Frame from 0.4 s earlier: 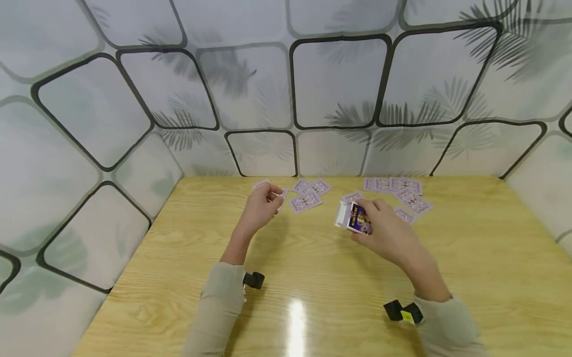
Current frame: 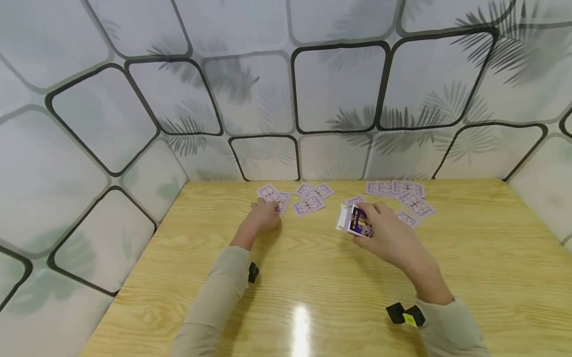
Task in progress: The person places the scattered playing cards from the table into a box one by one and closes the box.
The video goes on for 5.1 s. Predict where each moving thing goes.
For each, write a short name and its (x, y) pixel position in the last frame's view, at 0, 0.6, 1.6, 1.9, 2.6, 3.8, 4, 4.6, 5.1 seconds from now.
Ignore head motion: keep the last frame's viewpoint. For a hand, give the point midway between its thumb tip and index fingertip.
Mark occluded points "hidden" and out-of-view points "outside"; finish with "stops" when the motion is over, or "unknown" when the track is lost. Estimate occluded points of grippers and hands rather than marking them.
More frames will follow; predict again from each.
purple-backed playing card: (279, 201) (284, 221) (287, 245) (286, 240) (302, 226) (315, 218) (318, 218) (324, 219) (328, 220)
left hand: (277, 210) (280, 225) (284, 246) (285, 239) (295, 216) (306, 213) (310, 213) (311, 208) (315, 211)

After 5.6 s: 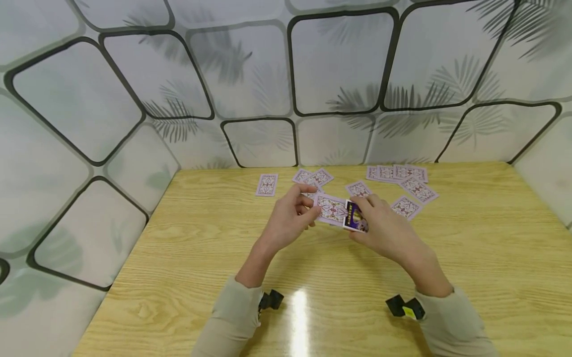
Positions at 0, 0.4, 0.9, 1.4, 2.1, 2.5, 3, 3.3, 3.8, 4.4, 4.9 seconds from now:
purple-backed playing card: (333, 210) (336, 210) (339, 211) (341, 211) (343, 213) (345, 214) hidden hidden hidden hidden hidden
left hand: (319, 201) (316, 196) (319, 199) (326, 208) (338, 216) (342, 218) (345, 223) (345, 223) (344, 222) (319, 211) (276, 188)
right hand: (350, 216) (350, 216) (351, 216) (351, 215) (352, 215) (351, 216) (352, 216) (352, 215) (354, 215) (361, 210) (358, 212)

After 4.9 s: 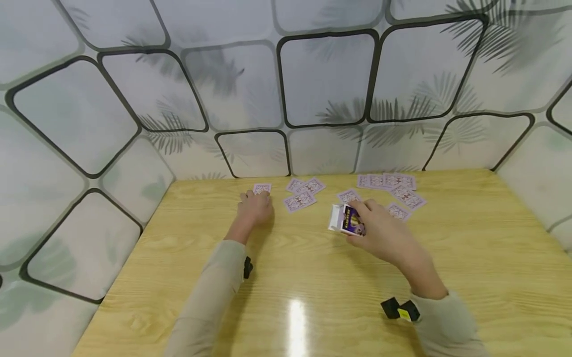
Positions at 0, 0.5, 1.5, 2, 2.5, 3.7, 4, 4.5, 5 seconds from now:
purple-backed playing card: (262, 193) (264, 198) (270, 229) (273, 233) (269, 225) (297, 216) (309, 216) (315, 218) (317, 219)
left hand: (270, 197) (263, 206) (262, 238) (266, 240) (265, 228) (281, 209) (294, 215) (304, 219) (305, 214)

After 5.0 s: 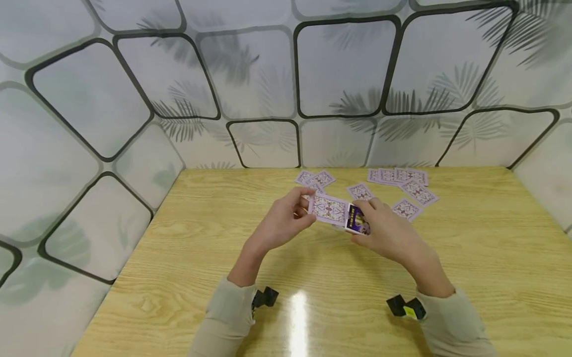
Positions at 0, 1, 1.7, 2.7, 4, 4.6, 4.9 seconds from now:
purple-backed playing card: (329, 209) (333, 214) (336, 215) (339, 217) (345, 217) hidden hidden
left hand: (315, 205) (318, 204) (319, 202) (325, 208) (337, 220) (342, 227) (342, 229)

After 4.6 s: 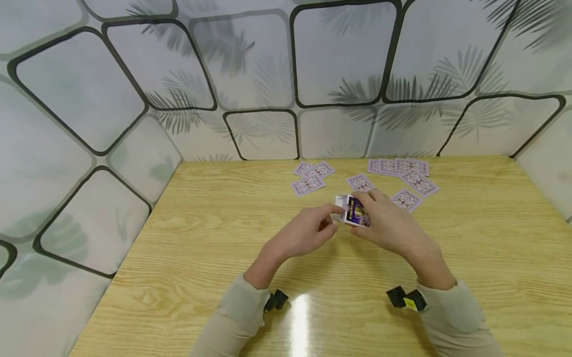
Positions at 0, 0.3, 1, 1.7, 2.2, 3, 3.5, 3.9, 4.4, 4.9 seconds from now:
purple-backed playing card: (308, 184) (308, 184) (308, 184) (308, 184) (309, 186) (307, 199) (305, 206) (305, 210) (304, 213) (303, 203)
left hand: (341, 219) (341, 220) (333, 214) (307, 191) (304, 188) (302, 206) (297, 210) (297, 214) (296, 210) (293, 190)

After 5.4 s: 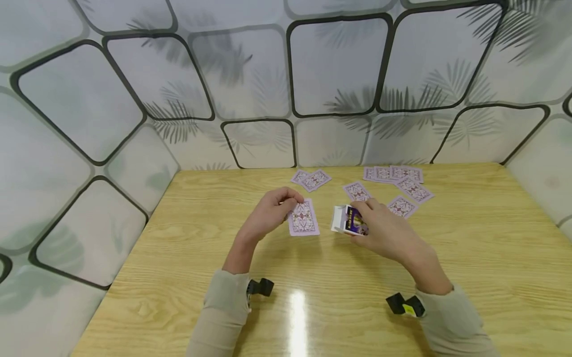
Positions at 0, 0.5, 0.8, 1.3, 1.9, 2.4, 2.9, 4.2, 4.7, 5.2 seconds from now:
purple-backed playing card: (302, 217) (317, 205) (322, 207) (325, 207) (328, 211) (330, 211) (333, 212) (340, 214) stops
left hand: (299, 201) (306, 205) (312, 208) (315, 208) (318, 212) (318, 204) (319, 201) (325, 203) (327, 206) (330, 209)

